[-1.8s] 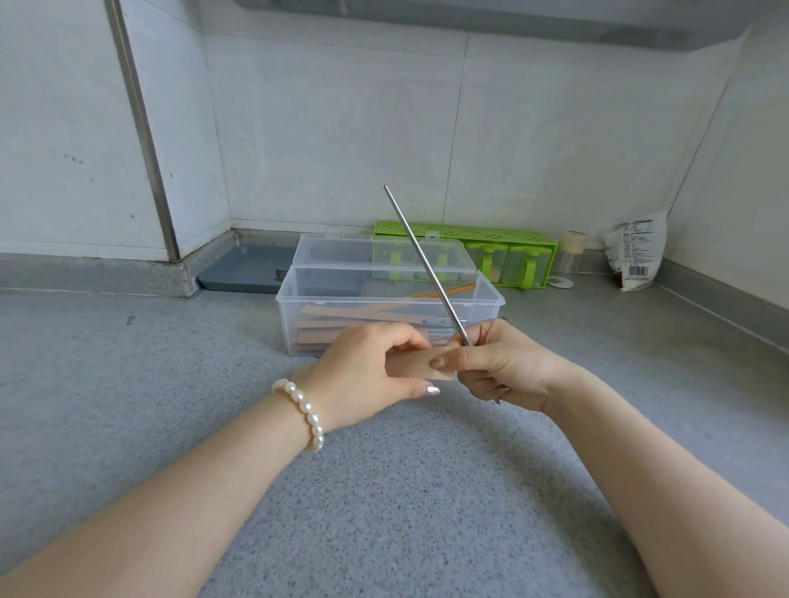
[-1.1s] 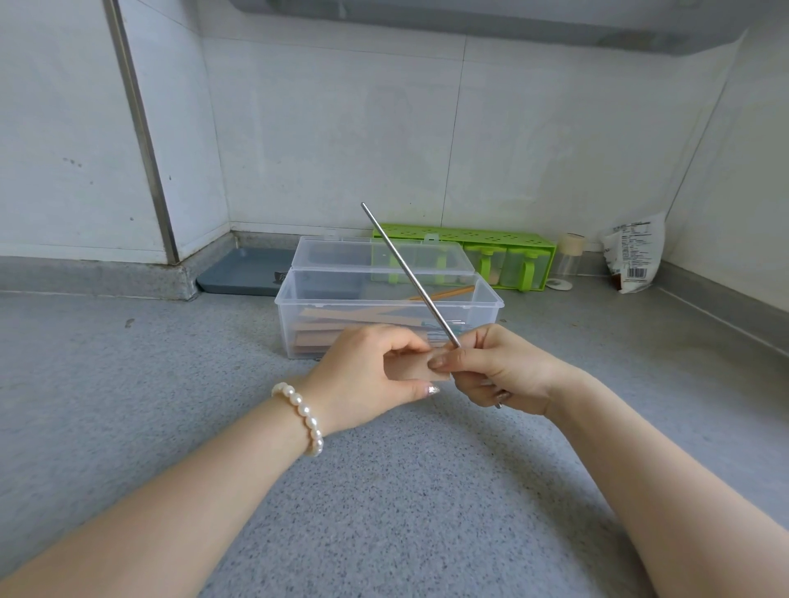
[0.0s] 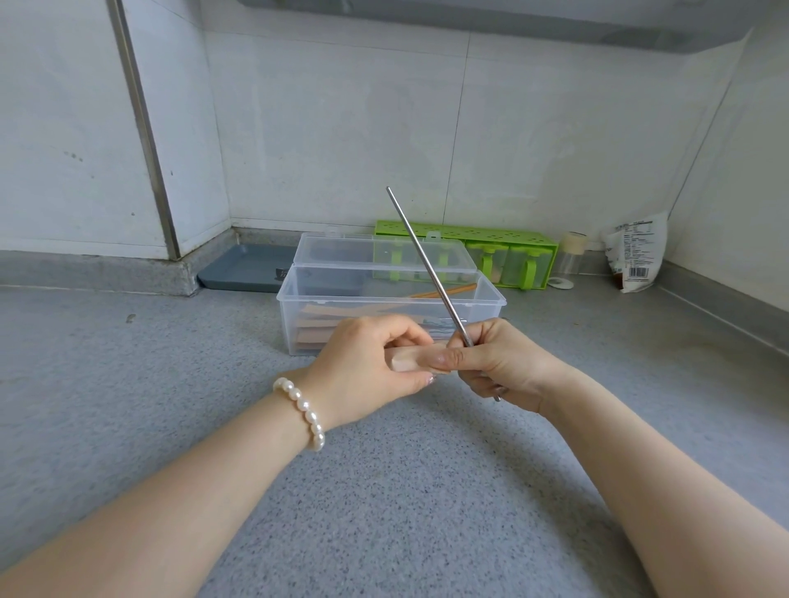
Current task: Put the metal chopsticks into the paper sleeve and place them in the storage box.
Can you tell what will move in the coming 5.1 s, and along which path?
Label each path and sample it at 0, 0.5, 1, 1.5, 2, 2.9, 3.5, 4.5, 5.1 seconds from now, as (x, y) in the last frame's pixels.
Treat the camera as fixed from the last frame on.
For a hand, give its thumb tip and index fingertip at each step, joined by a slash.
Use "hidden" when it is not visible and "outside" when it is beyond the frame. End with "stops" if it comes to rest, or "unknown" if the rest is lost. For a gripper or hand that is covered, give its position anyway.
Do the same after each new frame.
metal chopstick: (435, 280) (458, 316) (470, 327) (466, 335) (472, 342) (448, 350) (434, 370) (430, 370) (410, 377)
brown paper sleeve: (402, 359) (385, 341) (383, 341) (383, 345) (377, 376) (381, 373) (365, 398) (366, 389) (355, 393)
left hand: (436, 378)/(436, 348) (408, 360)/(403, 331) (406, 361)/(403, 332) (408, 363)/(404, 337) (402, 350)/(407, 336) (404, 351)/(404, 342) (401, 373)/(402, 368) (400, 361)/(401, 365) (388, 365)/(389, 370)
right hand: (430, 365)/(455, 368) (504, 298)/(522, 337) (535, 305)/(555, 330) (527, 310)/(552, 332) (531, 309)/(553, 329) (475, 305)/(503, 340) (465, 336)/(448, 332) (465, 337)/(480, 368) (486, 340)/(469, 346)

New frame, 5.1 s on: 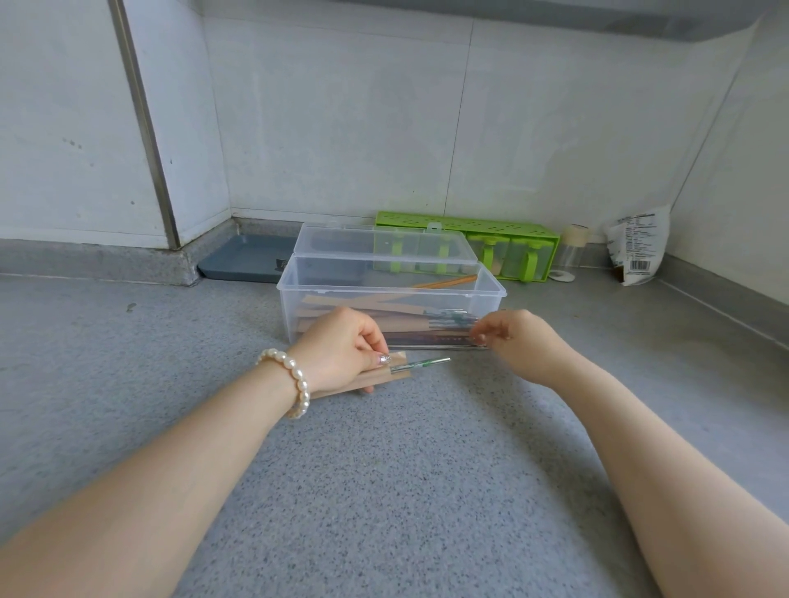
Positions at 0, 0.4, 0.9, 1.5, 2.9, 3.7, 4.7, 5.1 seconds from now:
metal chopstick: (409, 366) (410, 367) (408, 371) (405, 353) (400, 355) (425, 368) (426, 346) (525, 244)
metal chopstick: (432, 349) (450, 368) (437, 414) (390, 398) (471, 328) (433, 361) (424, 330) (546, 212)
brown paper sleeve: (355, 382) (354, 382) (354, 387) (333, 383) (322, 380) (341, 397) (346, 375) (435, 214)
left hand: (388, 354)/(388, 359) (387, 355)/(387, 359) (386, 357)/(385, 363) (383, 345)/(380, 353) (373, 373)/(381, 349) (400, 388)/(405, 369) (401, 370)/(404, 349) (346, 253)/(346, 271)
right hand: (486, 331)/(469, 336) (466, 349)/(462, 341) (438, 414)/(456, 395) (443, 406)/(452, 395) (527, 270)/(564, 309) (474, 290)/(453, 337) (457, 328)/(453, 335) (557, 239)/(556, 239)

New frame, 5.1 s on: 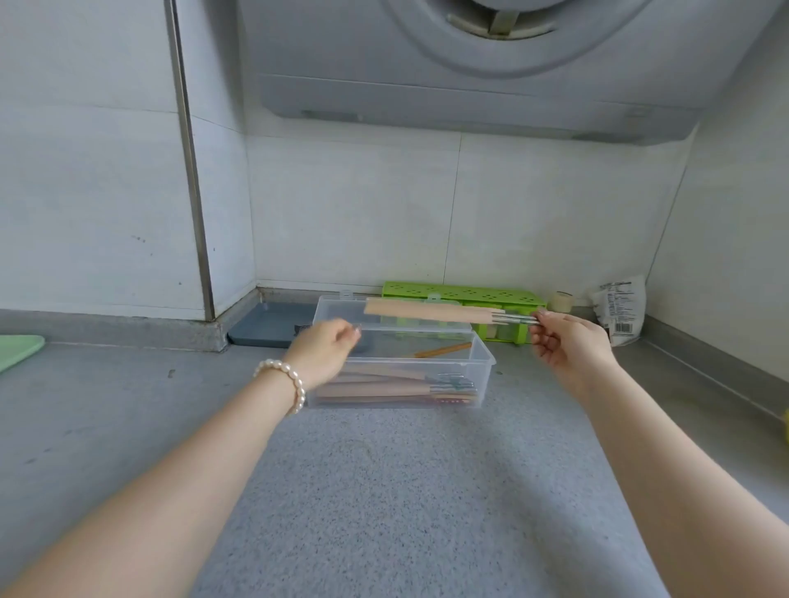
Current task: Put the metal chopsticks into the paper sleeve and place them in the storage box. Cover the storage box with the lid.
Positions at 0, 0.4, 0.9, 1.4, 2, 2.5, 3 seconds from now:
metal chopstick: (508, 321) (479, 343) hidden hidden hidden hidden hidden
metal chopstick: (508, 316) (479, 339) hidden hidden hidden hidden hidden
brown paper sleeve: (429, 311) (398, 354) (367, 423) (367, 423) (367, 423) (367, 423) hidden
clear plastic box lid: (394, 314) (394, 314) (394, 314) (389, 341) (393, 337) (396, 394) (392, 399)
left hand: (359, 331)/(358, 344) (351, 371)/(359, 378) (353, 394)/(332, 420) (314, 311)/(300, 340) (260, 303)/(295, 324) (345, 356)/(344, 360) (379, 386)/(365, 357)
right hand: (534, 317)/(533, 318) (500, 330)/(501, 336) (466, 365)/(476, 365) (477, 332)/(474, 355) (527, 321)/(484, 338) (454, 368)/(460, 384) (442, 383)/(447, 366)

